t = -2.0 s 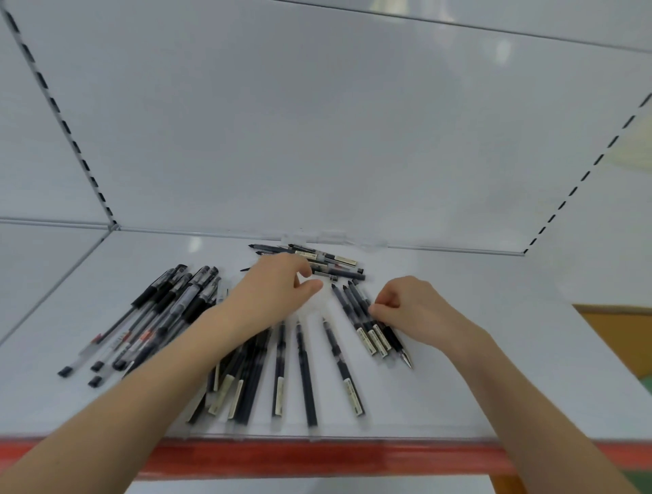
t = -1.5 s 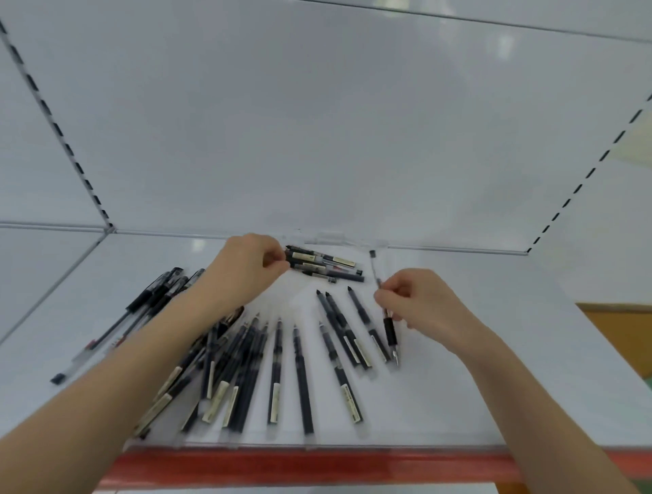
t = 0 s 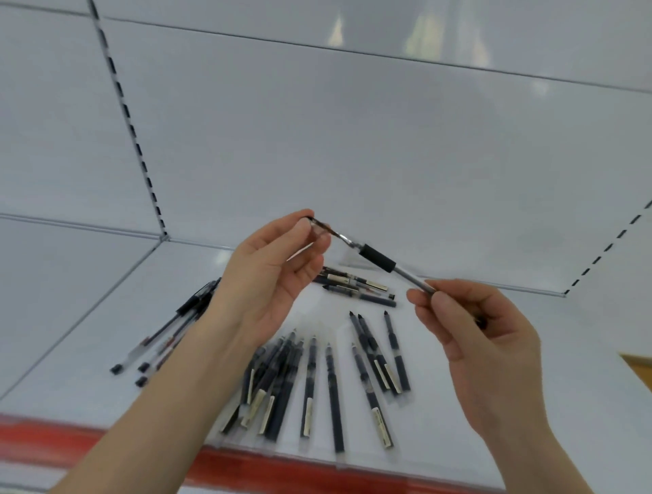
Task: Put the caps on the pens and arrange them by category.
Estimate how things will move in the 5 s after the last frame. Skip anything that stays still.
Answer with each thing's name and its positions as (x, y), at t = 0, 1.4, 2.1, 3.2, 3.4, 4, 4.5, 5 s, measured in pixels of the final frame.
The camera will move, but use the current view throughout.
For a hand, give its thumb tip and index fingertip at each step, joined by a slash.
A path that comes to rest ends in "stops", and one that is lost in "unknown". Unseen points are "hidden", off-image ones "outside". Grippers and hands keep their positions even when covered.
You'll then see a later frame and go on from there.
clear pen with black rubber grip: (405, 274) (298, 306) (234, 378) stops
pen cap with black clip: (321, 225) (274, 260) (249, 306) hidden hidden hidden hidden hidden
black gel pen with label: hidden (337, 278) (361, 277) (397, 292) (379, 306) (368, 321) (318, 361) (309, 371)
clear pen cap: hidden hidden hidden (330, 242) (319, 235) (337, 259) (309, 303) (297, 328)
left hand: (308, 221)/(315, 211) (263, 245)/(271, 239) (273, 261)/(273, 262) (324, 239)/(335, 222) (312, 228)/(318, 214) (329, 252)/(332, 240) (310, 279)/(313, 279) (307, 297)/(297, 284)
right hand: (449, 308)/(436, 290) (346, 295)/(335, 309) (371, 284)/(370, 286) (390, 280)/(386, 294) (373, 295)/(367, 315) (364, 305)/(361, 330) (368, 316)/(368, 332) (329, 286)/(332, 282)

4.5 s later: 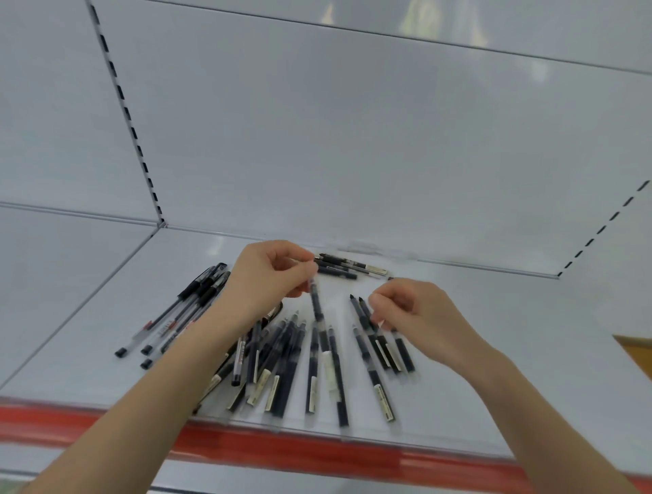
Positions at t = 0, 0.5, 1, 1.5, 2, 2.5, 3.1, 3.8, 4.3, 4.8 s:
black gel pen with label: (323, 341) (313, 354) stops
clear pen cap: (313, 285) (301, 311) stops
black gel pen with label: (334, 272) (317, 266) (413, 253) (438, 287) (398, 269) (378, 277) (382, 267) (375, 284) (322, 332) (326, 360)
clear pen cap: hidden hidden hidden hidden (348, 209) (333, 214) (341, 220) (350, 234) (320, 285) (322, 313)
left hand: (313, 262)/(315, 262) (310, 280)/(299, 268) (327, 253)/(325, 253) (334, 243)/(334, 243) (338, 197)/(346, 201) (324, 199)/(335, 192) (328, 214)/(346, 198) (349, 231)/(348, 217) (329, 266)/(324, 255) (287, 262)/(283, 259)
right hand: (370, 297)/(370, 312) (330, 270)/(333, 267) (411, 265)/(412, 267) (434, 301)/(438, 300) (397, 287)/(395, 289) (377, 300)/(379, 303) (384, 286)/(381, 288) (373, 295)/(376, 312) (392, 291)/(392, 296) (362, 271)/(360, 272)

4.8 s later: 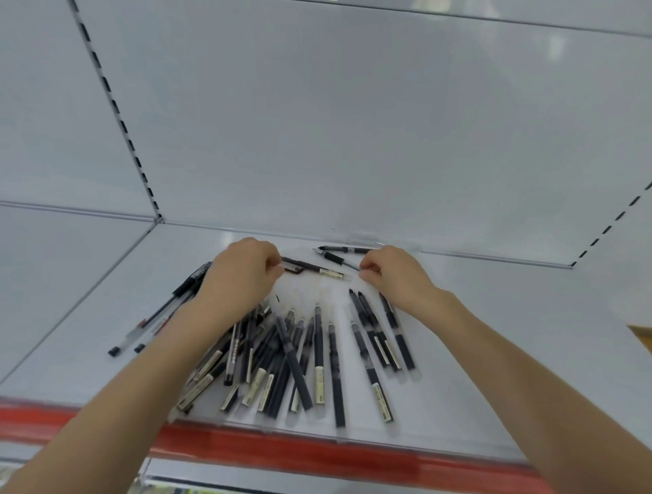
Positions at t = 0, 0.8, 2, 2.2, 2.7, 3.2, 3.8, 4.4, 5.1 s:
clear pen with black rubber grip: (348, 265) (399, 261) (368, 279) (355, 284) (333, 336) stops
pen cap with black clip: (292, 270) (305, 243) (340, 238) (325, 253) (313, 288) stops
black gel pen with label: (346, 250) (346, 250) (346, 250) (346, 250) (349, 250) (402, 269) (450, 283) (425, 252) (401, 257)
clear pen cap: hidden hidden hidden hidden hidden hidden (378, 241) (363, 200) (351, 214)
left hand: (283, 256)/(279, 253) (302, 236)/(304, 241) (339, 224)/(337, 216) (322, 233)/(320, 232) (312, 260)/(305, 263) (332, 234)/(335, 235) (365, 238)/(365, 241) (362, 205)/(372, 208) (349, 223)/(370, 201)
right hand: (362, 263)/(361, 265) (403, 267)/(399, 279) (375, 295)/(363, 308) (361, 295)/(353, 305) (363, 251)/(361, 248) (412, 272)/(410, 274) (452, 288)/(449, 297) (431, 266)/(416, 276) (409, 271)/(393, 271)

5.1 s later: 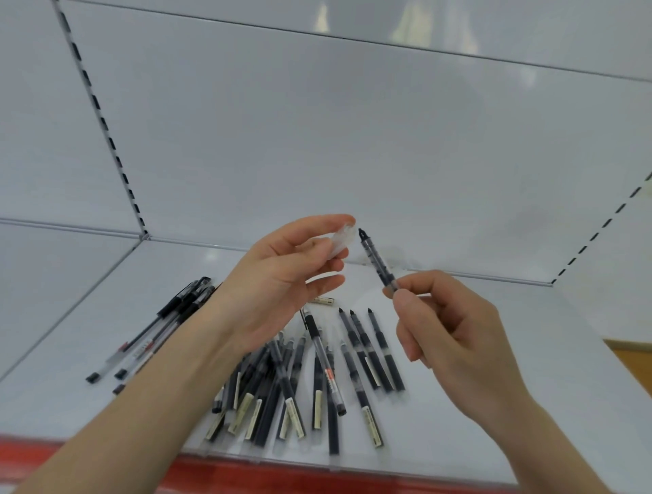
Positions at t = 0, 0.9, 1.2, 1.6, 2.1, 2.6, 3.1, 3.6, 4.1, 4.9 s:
black gel pen with label: (391, 285) (358, 307) (354, 301) (354, 296) (303, 356) (290, 393) stops
clear pen cap: (342, 239) (315, 243) (321, 245) (329, 251) (298, 299) (286, 337) stops
black gel pen with label: (321, 300) (321, 300) (321, 300) (321, 300) (321, 300) (321, 300) (308, 293) (305, 214) (295, 231) (311, 242)
clear pen cap: hidden hidden hidden hidden (378, 265) (373, 263) (389, 266) (386, 252) (380, 282) (390, 262)
left hand: (339, 247)/(360, 227) (320, 235)/(324, 242) (328, 242)/(325, 234) (339, 250)/(338, 230) (304, 270)/(307, 272) (293, 287)/(293, 285) (291, 288)/(295, 284) (312, 219)/(304, 202) (302, 224)/(268, 175) (284, 219)/(260, 215)
right hand: (398, 297)/(383, 296) (357, 315)/(360, 335) (363, 311)/(360, 330) (365, 305)/(364, 326) (368, 297)/(369, 313) (376, 265)/(379, 265) (386, 265)/(385, 268) (380, 253)/(379, 252) (376, 265)/(377, 255) (417, 261)/(414, 250)

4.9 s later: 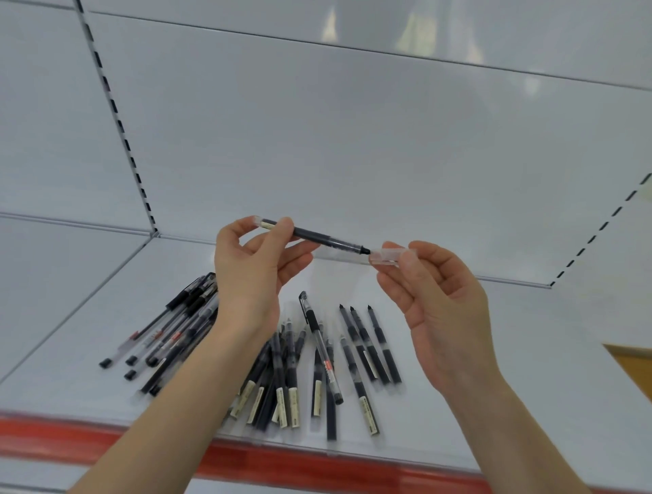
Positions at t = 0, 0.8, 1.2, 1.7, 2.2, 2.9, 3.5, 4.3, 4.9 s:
black gel pen with label: (313, 236) (356, 292) (291, 301) (277, 306) (270, 318) stops
clear pen cap: (387, 257) (393, 260) (315, 285) (288, 294) stops
black gel pen with label: (383, 344) (383, 344) (383, 344) (383, 344) (383, 344) (357, 313) (364, 291) (348, 289) (362, 314)
clear pen cap: hidden hidden (398, 265) (388, 269) (416, 283) (434, 283) (425, 261) (423, 252) (395, 289)
left hand: (288, 216)/(265, 212) (353, 297)/(360, 302) (286, 292)/(287, 297) (276, 293)/(269, 292) (372, 319)/(347, 322) (359, 296)/(346, 308) (367, 282)/(364, 288) (343, 290)/(352, 294) (356, 313)/(364, 321)
right hand: (411, 254)/(410, 245) (400, 244)/(397, 239) (395, 264)/(392, 259) (389, 272)/(385, 259) (413, 287)/(411, 278) (435, 282)/(430, 282) (415, 270)/(421, 262) (439, 252)/(409, 242) (399, 277)/(400, 279)

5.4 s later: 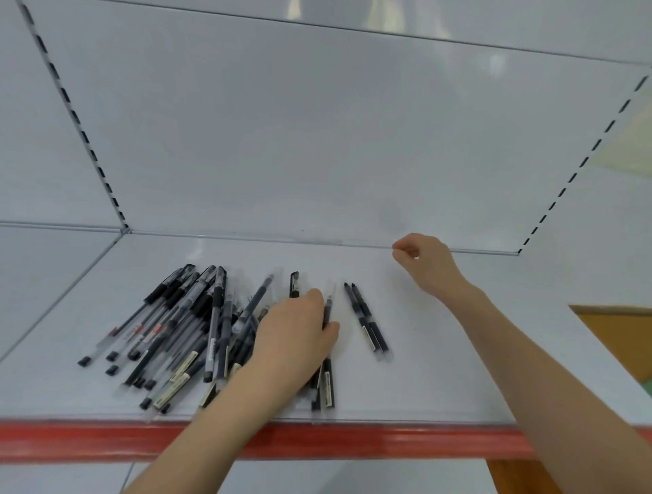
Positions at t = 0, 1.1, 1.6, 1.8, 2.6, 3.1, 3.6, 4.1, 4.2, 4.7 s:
black gel pen with label: (326, 331) (348, 355) stops
clear pen cap: (330, 295) (333, 308) stops
black gel pen with label: (370, 318) (370, 318) (370, 318) (370, 318) (371, 321) (344, 304) (323, 299) (332, 297) (333, 297) (283, 312)
clear pen cap: hidden hidden (341, 246) (369, 244) (432, 292) (408, 271) (378, 252) (366, 264) (364, 265) (296, 293)
left hand: (336, 310)/(320, 303) (324, 306)/(313, 296) (324, 305)/(312, 292) (346, 300)/(333, 300) (374, 314)/(357, 322) (350, 300)/(349, 309) (330, 301)/(336, 304) (338, 297)/(342, 302) (338, 298)/(342, 303) (299, 296)/(285, 297)
right hand: (396, 250)/(392, 248) (328, 247)/(326, 235) (342, 244)/(345, 246) (369, 241)/(370, 241) (431, 298)/(429, 291) (406, 267)/(408, 252) (386, 242)/(389, 236) (372, 259)/(369, 246) (369, 262)/(366, 250) (342, 317)/(366, 314)

